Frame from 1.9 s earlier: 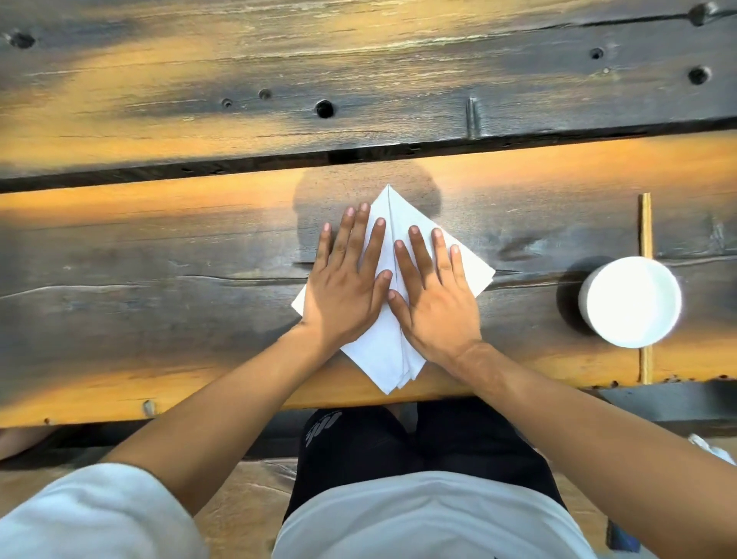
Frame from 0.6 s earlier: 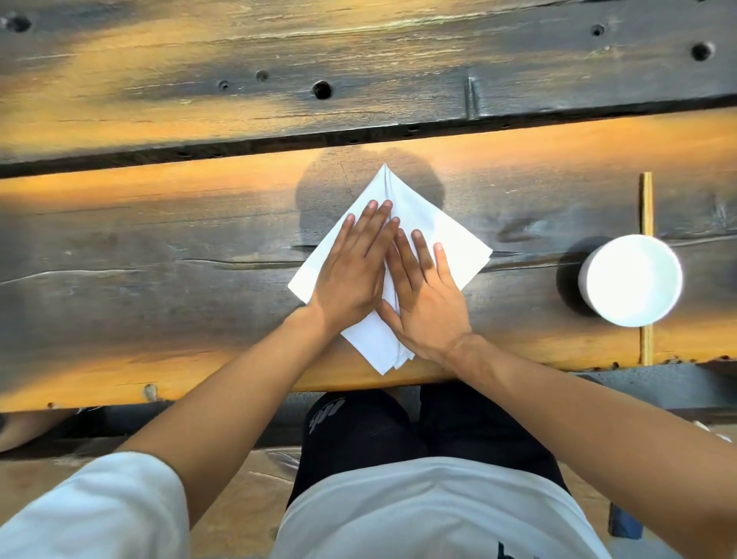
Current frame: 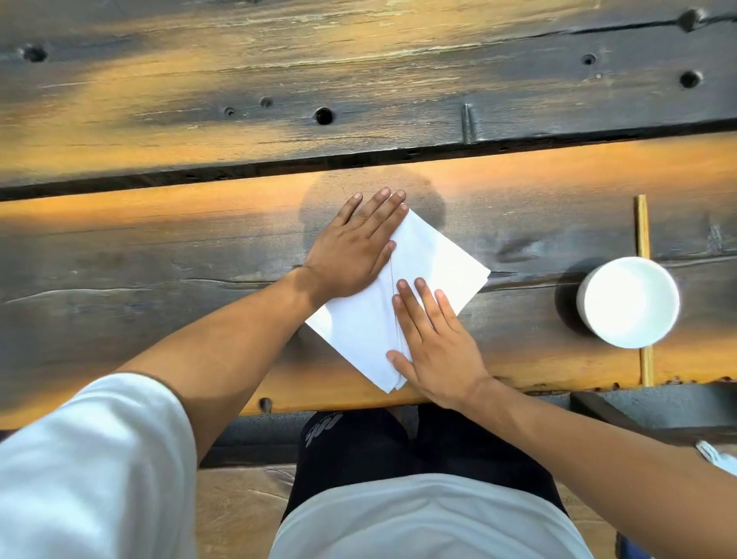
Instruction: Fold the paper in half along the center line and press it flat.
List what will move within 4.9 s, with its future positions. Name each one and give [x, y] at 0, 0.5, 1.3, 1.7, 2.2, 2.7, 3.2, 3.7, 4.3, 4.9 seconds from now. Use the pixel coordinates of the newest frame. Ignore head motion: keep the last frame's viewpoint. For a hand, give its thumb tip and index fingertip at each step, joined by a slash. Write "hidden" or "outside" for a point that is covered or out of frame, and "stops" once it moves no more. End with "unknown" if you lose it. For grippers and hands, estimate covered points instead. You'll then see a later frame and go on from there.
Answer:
white folded paper napkin: [391, 290] [389, 291] [400, 286] [420, 274] [425, 274] [420, 272] [428, 272] [416, 269] [395, 235] [390, 238]
left hand: [389, 238]/[397, 200] [362, 253]/[356, 213] [367, 320]/[354, 280] [394, 350]/[379, 316] [389, 312]/[382, 285] [345, 318]/[360, 306] [360, 307]/[354, 308] [350, 294]/[345, 299] [326, 265]/[325, 268] [319, 266]/[319, 275]
right hand: [392, 346]/[402, 293] [453, 280]/[466, 245] [451, 232]/[448, 219] [417, 204]/[395, 177] [417, 207]/[410, 191] [503, 290]/[473, 277] [491, 324]/[471, 296] [458, 316]/[457, 290] [443, 217]/[456, 220] [430, 220]/[445, 222]

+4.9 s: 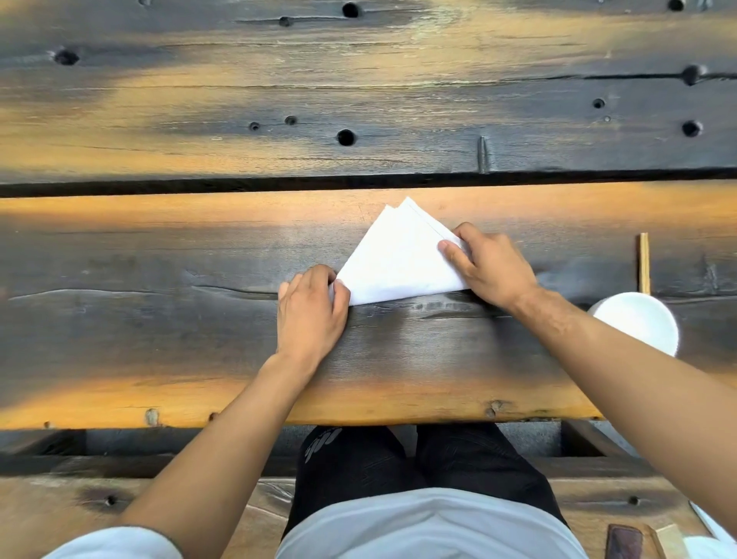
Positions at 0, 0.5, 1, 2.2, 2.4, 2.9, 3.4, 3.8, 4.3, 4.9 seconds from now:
white folded paper napkin: [403, 258] [396, 255] [394, 263] [385, 260] [394, 259] [397, 257] [397, 257] [391, 261] [390, 263] [383, 261]
left hand: [332, 281]/[331, 289] [327, 277]/[319, 295] [325, 290]/[312, 299] [320, 288]/[318, 285] [338, 292]/[342, 272] [372, 305]/[343, 262] [386, 254]/[382, 224] [395, 214]/[387, 210] [379, 208]/[388, 204] [366, 204]/[369, 202]
right hand: [443, 244]/[456, 246] [433, 230]/[444, 228] [431, 230]/[452, 231] [370, 200]/[390, 198] [368, 241]/[374, 231] [369, 284]/[370, 239] [467, 244]/[477, 219] [475, 266]/[474, 243] [481, 269]/[467, 259] [466, 257]/[488, 278]

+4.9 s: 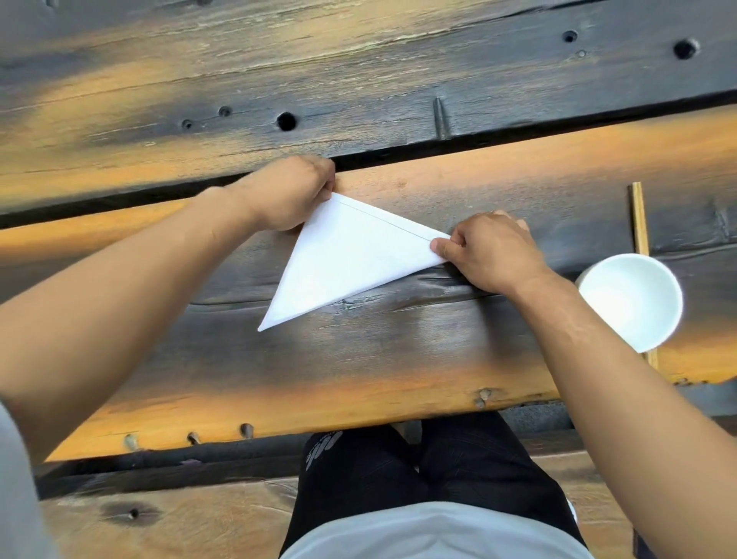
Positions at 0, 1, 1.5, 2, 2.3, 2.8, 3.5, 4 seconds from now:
white folded paper napkin: [354, 251] [365, 248] [365, 248] [365, 248] [365, 248] [354, 254] [424, 297] [418, 296]
left hand: [319, 193]/[322, 191] [360, 276]/[340, 208] [363, 285]/[338, 208] [345, 319]/[305, 258] [339, 322]/[295, 263] [335, 320]/[296, 265] [378, 343]/[364, 292] [407, 332]/[393, 279]
right hand: [435, 238]/[461, 258] [395, 272]/[424, 218] [398, 264]/[422, 210] [341, 272]/[342, 221] [340, 276]/[343, 223] [330, 271]/[333, 215] [406, 313]/[423, 258] [430, 315]/[435, 263]

